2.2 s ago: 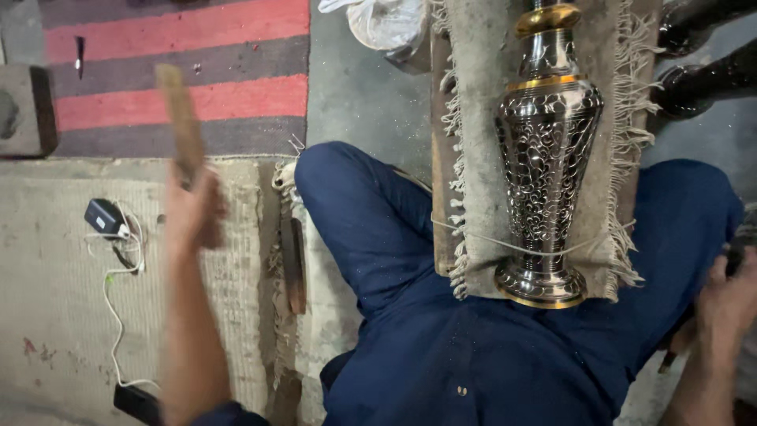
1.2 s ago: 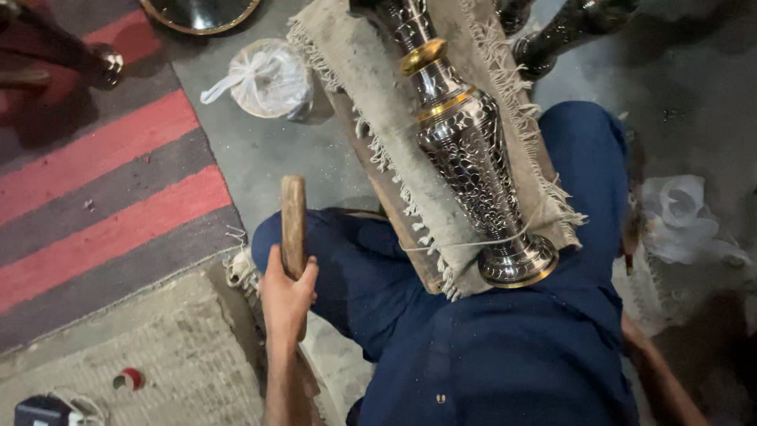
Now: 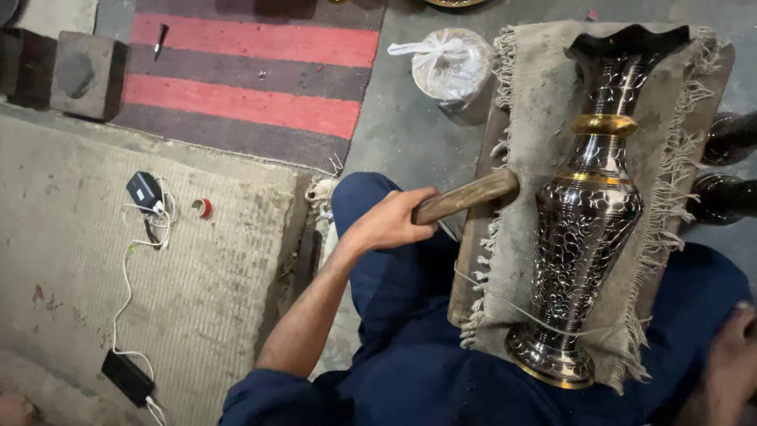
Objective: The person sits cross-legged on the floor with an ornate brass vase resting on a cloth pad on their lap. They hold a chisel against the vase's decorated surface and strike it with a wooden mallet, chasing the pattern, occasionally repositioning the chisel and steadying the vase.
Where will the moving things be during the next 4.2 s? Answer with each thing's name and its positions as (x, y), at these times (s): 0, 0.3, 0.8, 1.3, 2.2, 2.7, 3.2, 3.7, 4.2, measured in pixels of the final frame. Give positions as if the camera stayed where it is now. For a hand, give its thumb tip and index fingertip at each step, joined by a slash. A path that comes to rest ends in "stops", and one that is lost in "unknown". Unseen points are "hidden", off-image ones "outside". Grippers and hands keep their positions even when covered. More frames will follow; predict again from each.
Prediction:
wooden stick mallet: (455, 201) (444, 202) (443, 212) (443, 212) (438, 204) (188, 157) (178, 186) (307, 191) (416, 203)
dark steel chisel: hidden (707, 362) outside outside outside outside (746, 296) outside (698, 220)
left hand: (430, 230)/(437, 198) (438, 231)/(446, 182) (614, 406)/(642, 400) (594, 400)/(609, 409) (408, 240)/(400, 211) (197, 163)/(180, 164) (190, 188)/(169, 183) (330, 213)/(324, 208) (480, 230)/(458, 212)

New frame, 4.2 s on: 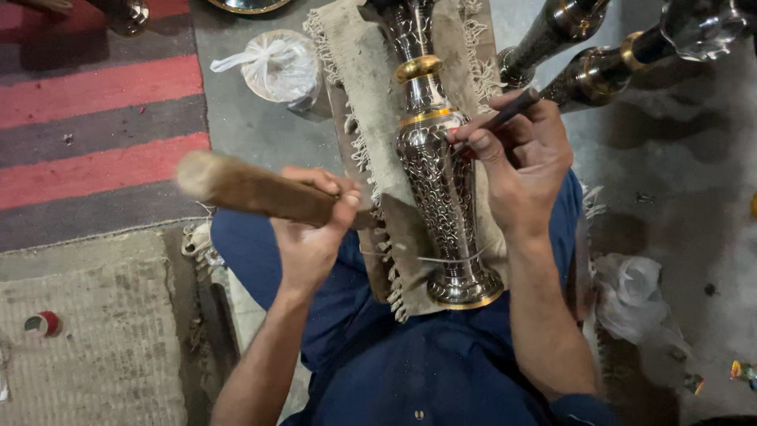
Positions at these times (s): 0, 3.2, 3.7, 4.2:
wooden stick mallet: (278, 196) (421, 55) (429, 53) (407, 65)
dark steel chisel: (497, 120) (480, 126) (484, 123) (520, 125)
left hand: (349, 198)/(321, 188) (310, 53)/(358, 26) (324, 66)/(368, 18) (303, 117)/(350, 28)
right hand: (475, 130)/(497, 108) (466, 132)/(492, 111) (468, 131)/(493, 108) (505, 127)/(532, 104)

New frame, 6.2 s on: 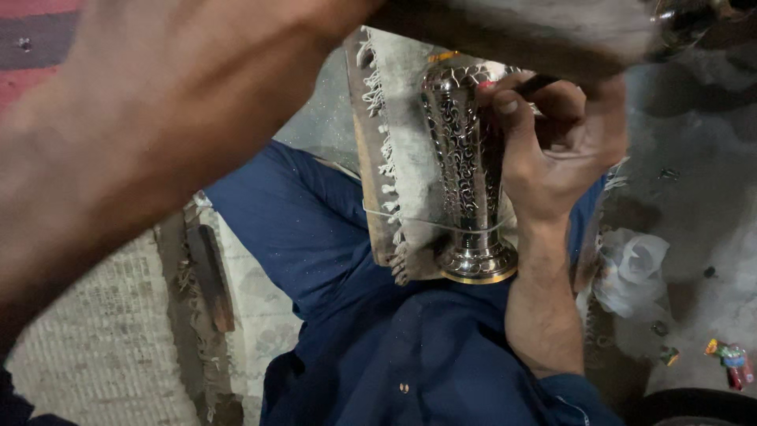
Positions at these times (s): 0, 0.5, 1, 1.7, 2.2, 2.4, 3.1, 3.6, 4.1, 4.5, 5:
wooden stick mallet: (473, 24) hidden hidden (351, 11) (274, 157) (302, 96) (362, 55) (362, 57) (336, 42) (309, 40) (352, 38)
dark steel chisel: (526, 88) (535, 80) (534, 77) (628, 39) (491, 42) (489, 36) (495, 33) (495, 31) (489, 41) (489, 43) (497, 31)
right hand: (517, 87)/(563, 57) (516, 88)/(554, 59) (508, 81)/(555, 50) (604, 41)/(637, 6) (491, 60)/(487, 10) (486, 62)/(494, 13) (480, 55)/outside (484, 61)/(492, 10) (483, 69)/(485, 15) (483, 67)/(484, 17) (489, 62)/(488, 2)

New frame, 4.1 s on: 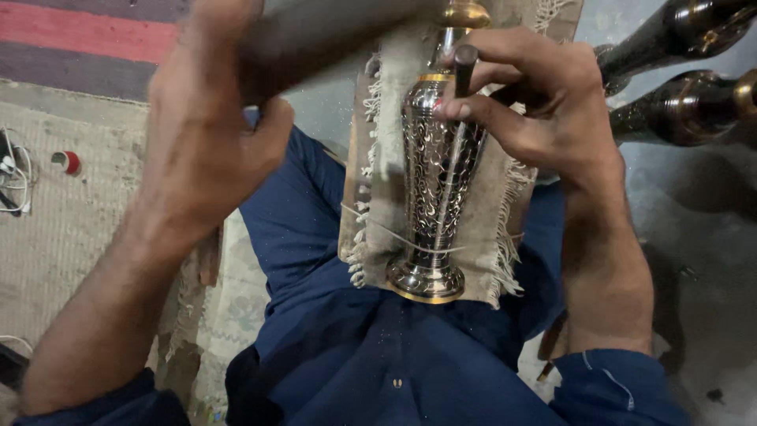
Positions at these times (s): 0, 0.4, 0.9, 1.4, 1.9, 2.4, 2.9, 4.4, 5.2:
wooden stick mallet: (307, 45) (284, 38) (330, 47) (327, 47) (274, 94) (333, 56) (318, 56) (260, 36) (306, 47)
dark steel chisel: (462, 80) (461, 81) (467, 72) (462, 68) (479, 81) (476, 84) (476, 89) (471, 93) (541, 48)
left hand: (265, 87)/outside (269, 87)/outside (278, 93)/outside (267, 93)/outside (341, 156)/(313, 98) (291, 121)/(290, 34) (271, 81)/(295, 32) (254, 72)/(283, 24) (262, 103)/(266, 9)
right hand: (458, 105)/(458, 56) (455, 103)/(455, 57) (460, 99)/(458, 44) (467, 93)/(474, 43) (470, 103)/(482, 48) (464, 106)/(482, 55) (459, 107)/(484, 58) (460, 107)/(471, 63) (508, 68)/(534, 21)

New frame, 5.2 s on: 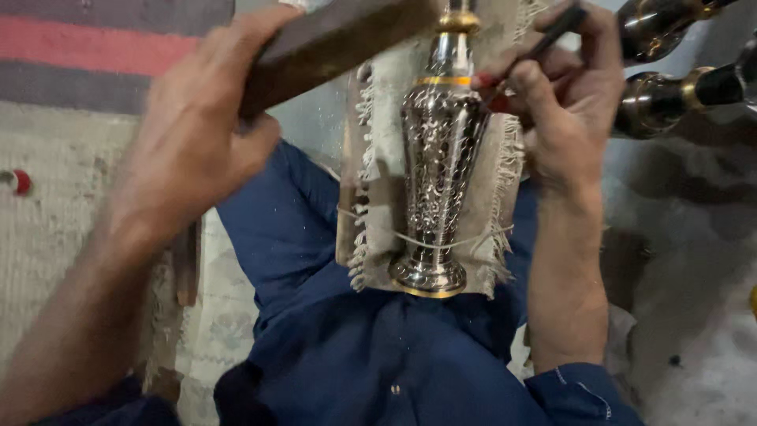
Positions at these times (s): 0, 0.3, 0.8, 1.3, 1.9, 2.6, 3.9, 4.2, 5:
wooden stick mallet: (313, 53) (288, 102) (325, 77) (339, 78) (339, 73) (303, 56) (260, 93) (287, 113) (329, 98)
dark steel chisel: (532, 53) (465, 94) (464, 102) (468, 104) (465, 103) (464, 106) (516, 80) (455, 114) (449, 112)
left hand: (265, 109)/(279, 15) (342, 171)/(315, 112) (295, 131)/(283, 57) (280, 92)/(304, 48) (277, 81)/(294, 48) (257, 83)/(282, 52) (298, 142)/(262, 50) (343, 166)/(317, 106) (278, 126)/(288, 54)
right hand: (502, 72)/(526, 29) (456, 114)/(466, 65) (456, 119)/(477, 73) (452, 118)/(473, 74) (448, 120)/(466, 67) (453, 120)/(464, 69) (505, 95)/(524, 50) (445, 124)/(453, 89) (440, 128)/(450, 89)

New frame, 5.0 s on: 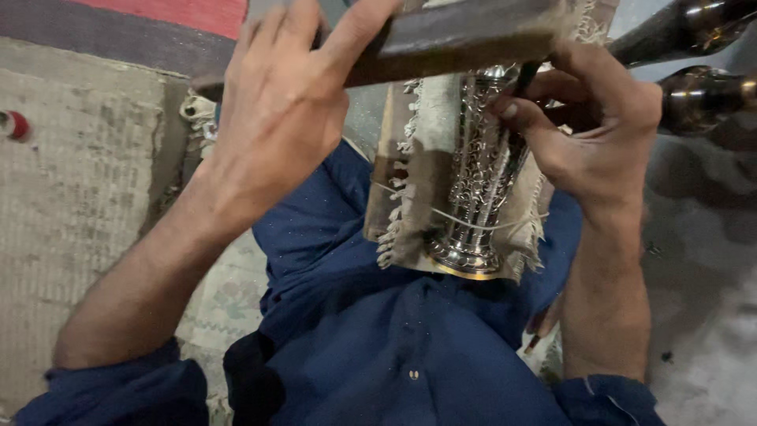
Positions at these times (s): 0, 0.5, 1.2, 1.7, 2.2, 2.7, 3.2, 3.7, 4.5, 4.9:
wooden stick mallet: (402, 50) (368, 51) (398, 32) (405, 22) (290, 23) (314, 78) (361, 86) (375, 90) (365, 76) (369, 75)
dark steel chisel: (524, 80) (521, 85) (521, 87) (527, 86) (512, 75) (519, 95) (504, 98) stops
left hand: (335, 79)/outside (331, 82)/(355, 17) (327, 69)/(350, 21) (326, 56)/(371, 3) (332, 46)/(360, 6) (372, 131)/(342, 62) (344, 132)/(328, 72) (340, 122)/(350, 52) (328, 110)/(334, 32) (330, 105)/(348, 28)
right hand: (509, 98)/(532, 54) (510, 104)/(535, 56) (514, 105)/(529, 66) (516, 100)/(533, 58) (510, 98)/(528, 51) (516, 116)/(519, 72) (501, 119)/(503, 70) (494, 117)/(504, 61) (499, 117)/(497, 74) (504, 117)/(498, 74)

